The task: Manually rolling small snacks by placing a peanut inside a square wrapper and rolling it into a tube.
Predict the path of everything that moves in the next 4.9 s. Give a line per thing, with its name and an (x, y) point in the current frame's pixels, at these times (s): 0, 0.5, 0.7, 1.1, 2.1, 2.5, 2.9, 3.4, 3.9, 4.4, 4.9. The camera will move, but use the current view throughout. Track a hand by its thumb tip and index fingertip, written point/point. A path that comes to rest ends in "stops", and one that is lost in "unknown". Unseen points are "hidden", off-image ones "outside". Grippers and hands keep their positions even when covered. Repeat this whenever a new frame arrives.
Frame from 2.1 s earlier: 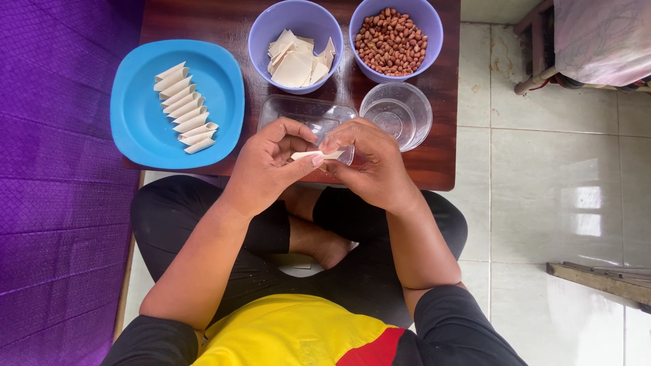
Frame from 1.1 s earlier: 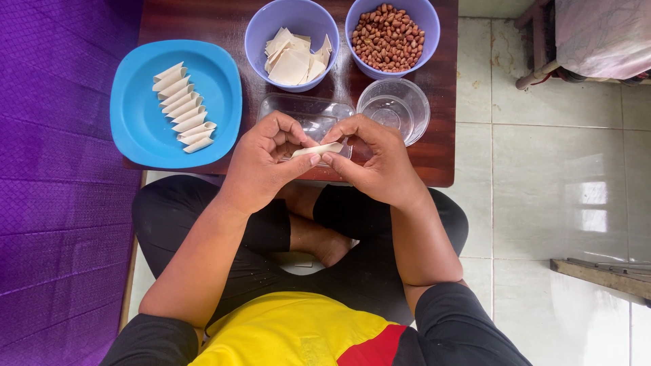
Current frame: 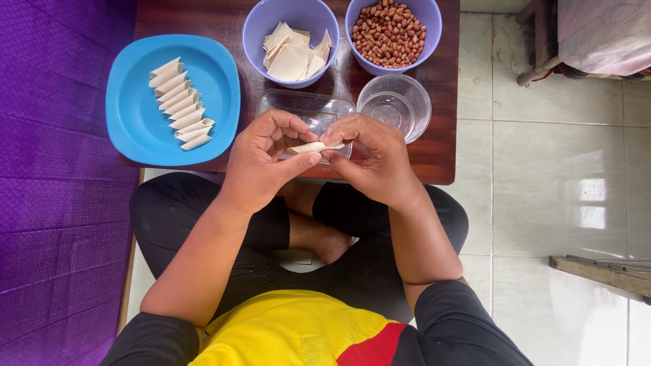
cream rolled wrapper tube: (313, 147) (315, 148) (325, 142) (344, 134) (339, 133) (328, 130) (323, 132) (324, 130) (325, 131) (328, 136) (334, 143)
left hand: (320, 159)/(306, 132) (320, 156)/(307, 133) (332, 152)/(318, 135) (350, 142)/(342, 133) (342, 144)/(338, 131) (331, 142)/(328, 131) (329, 144)/(324, 137) (330, 143)/(324, 133) (330, 143)/(320, 126) (332, 146)/(318, 128) (339, 151)/(325, 137)
right hand: (321, 151)/(327, 147) (327, 151)/(329, 148) (361, 150)/(363, 130) (385, 147)/(399, 119) (383, 137)/(387, 123) (395, 128)/(433, 99) (382, 122)/(412, 107) (377, 122)/(408, 103) (361, 143)/(410, 88) (365, 141)/(414, 73) (368, 140)/(415, 86)

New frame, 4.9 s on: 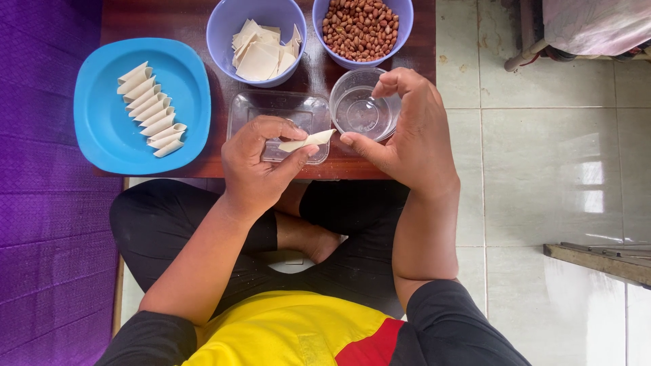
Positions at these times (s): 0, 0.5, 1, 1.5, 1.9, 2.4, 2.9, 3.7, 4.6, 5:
left hand: (314, 150)/(296, 136) (310, 144)/(295, 127) (314, 140)/(296, 127) (310, 139)/(293, 127) (309, 138)/(291, 126) (307, 140)/(287, 125) (309, 146)/(283, 121) (310, 153)/(278, 119) stops
right hand: (342, 137)/(385, 78) (365, 128)/(363, 130) (369, 121)/(355, 132) (370, 116)/(344, 77) (365, 116)/(340, 100) (364, 129)/(357, 155) (331, 155)/(337, 92) (320, 175)/(302, 144) (321, 179)/(314, 161) (319, 177)/(304, 131)

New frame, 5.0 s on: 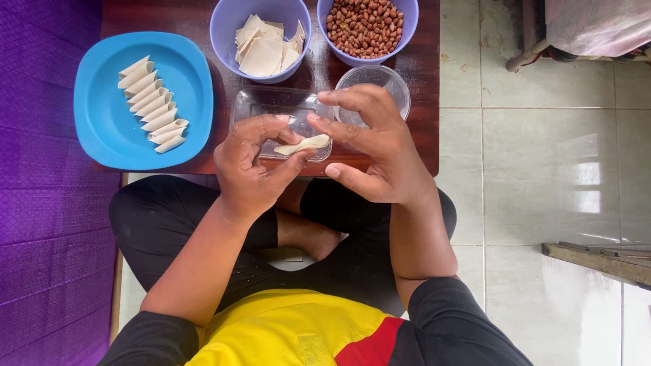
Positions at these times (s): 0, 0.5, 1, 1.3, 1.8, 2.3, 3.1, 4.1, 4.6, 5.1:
cream rolled wrapper tube: (302, 145) (303, 143) (303, 143) (304, 143) (312, 148) (314, 150) (311, 150) (306, 141) (320, 114) (318, 116)
left hand: (307, 150)/(279, 117) (305, 150)/(273, 123) (311, 152)/(273, 123) (307, 153)/(275, 127) (313, 155)/(285, 130) (315, 155)/(290, 134) (315, 158)/(283, 119) (306, 147)/(266, 87) (316, 112)/(294, 143) (314, 123)/(286, 159)
right hand: (322, 173)/(308, 126) (321, 187)/(304, 147) (332, 186)/(319, 141) (341, 193)/(327, 173) (315, 156)/(325, 132) (316, 145)/(329, 128) (314, 155)/(328, 122) (326, 133)/(341, 105) (314, 129)/(344, 74) (303, 119)/(329, 84)

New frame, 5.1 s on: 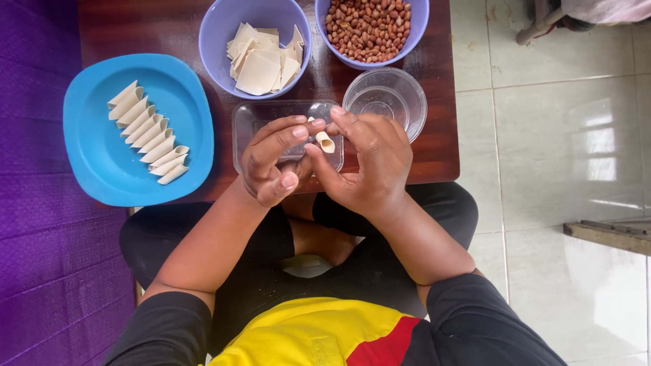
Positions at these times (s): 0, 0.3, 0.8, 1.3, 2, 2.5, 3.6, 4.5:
cream rolled wrapper tube: (321, 137) (325, 139) (321, 144) (304, 135) (309, 142) (314, 143) (320, 140) (313, 142)
left hand: (317, 140)/(293, 188) (318, 144)/(298, 178) (321, 132)/(322, 127) (309, 124)/(306, 116) (318, 135)/(312, 121) (317, 135)/(315, 121) (321, 130)/(316, 121) (325, 133)/(316, 129)
right hand: (306, 142)/(330, 108) (312, 139)/(331, 107) (316, 142)/(324, 124) (296, 168)/(323, 108) (302, 147)/(310, 128) (306, 141)/(312, 130) (313, 141)/(319, 129) (333, 140)/(332, 129)

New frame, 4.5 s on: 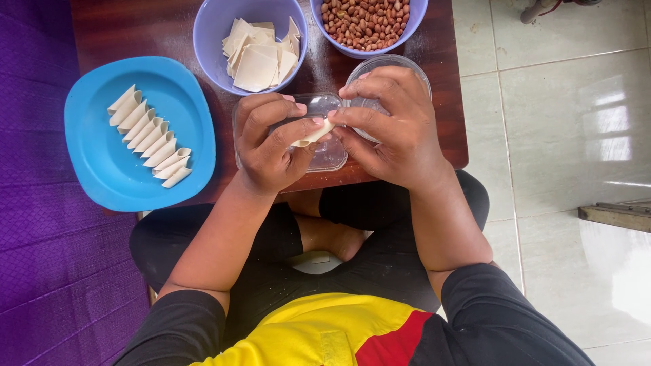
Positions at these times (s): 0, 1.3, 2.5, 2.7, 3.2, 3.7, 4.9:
cream rolled wrapper tube: (315, 133) (320, 127) (322, 120) (323, 120) (326, 121) (326, 123) (324, 132)
left hand: (326, 123)/(317, 120) (320, 125)/(307, 98) (319, 112)/(322, 107) (324, 111)/(324, 106) (323, 113)/(325, 108) (324, 117)/(320, 109) (325, 121)/(322, 118)
right hand: (335, 129)/(333, 117) (315, 121)/(316, 120) (322, 124)/(321, 113) (327, 124)/(324, 116) (327, 128)/(328, 116) (325, 127)/(331, 121) (317, 134)/(324, 122)

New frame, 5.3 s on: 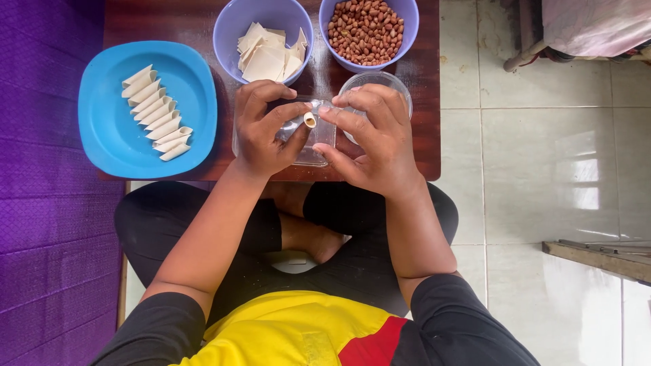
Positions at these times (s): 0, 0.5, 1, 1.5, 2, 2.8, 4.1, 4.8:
cream rolled wrapper tube: (309, 119) (315, 121) (318, 125) (320, 125) (325, 124) stops
left hand: (313, 115)/(313, 110) (318, 115)/(316, 112) (318, 116)/(318, 113) (321, 118)/(320, 114) (323, 116)/(323, 114) (324, 117)/(321, 117) stops
right hand: (314, 141)/(318, 111) (316, 132)/(315, 111) (319, 126)/(320, 118) (318, 123)/(321, 117) (321, 116)/(331, 117) (322, 115)/(332, 122) (323, 120)/(332, 123) (325, 119)/(330, 118)

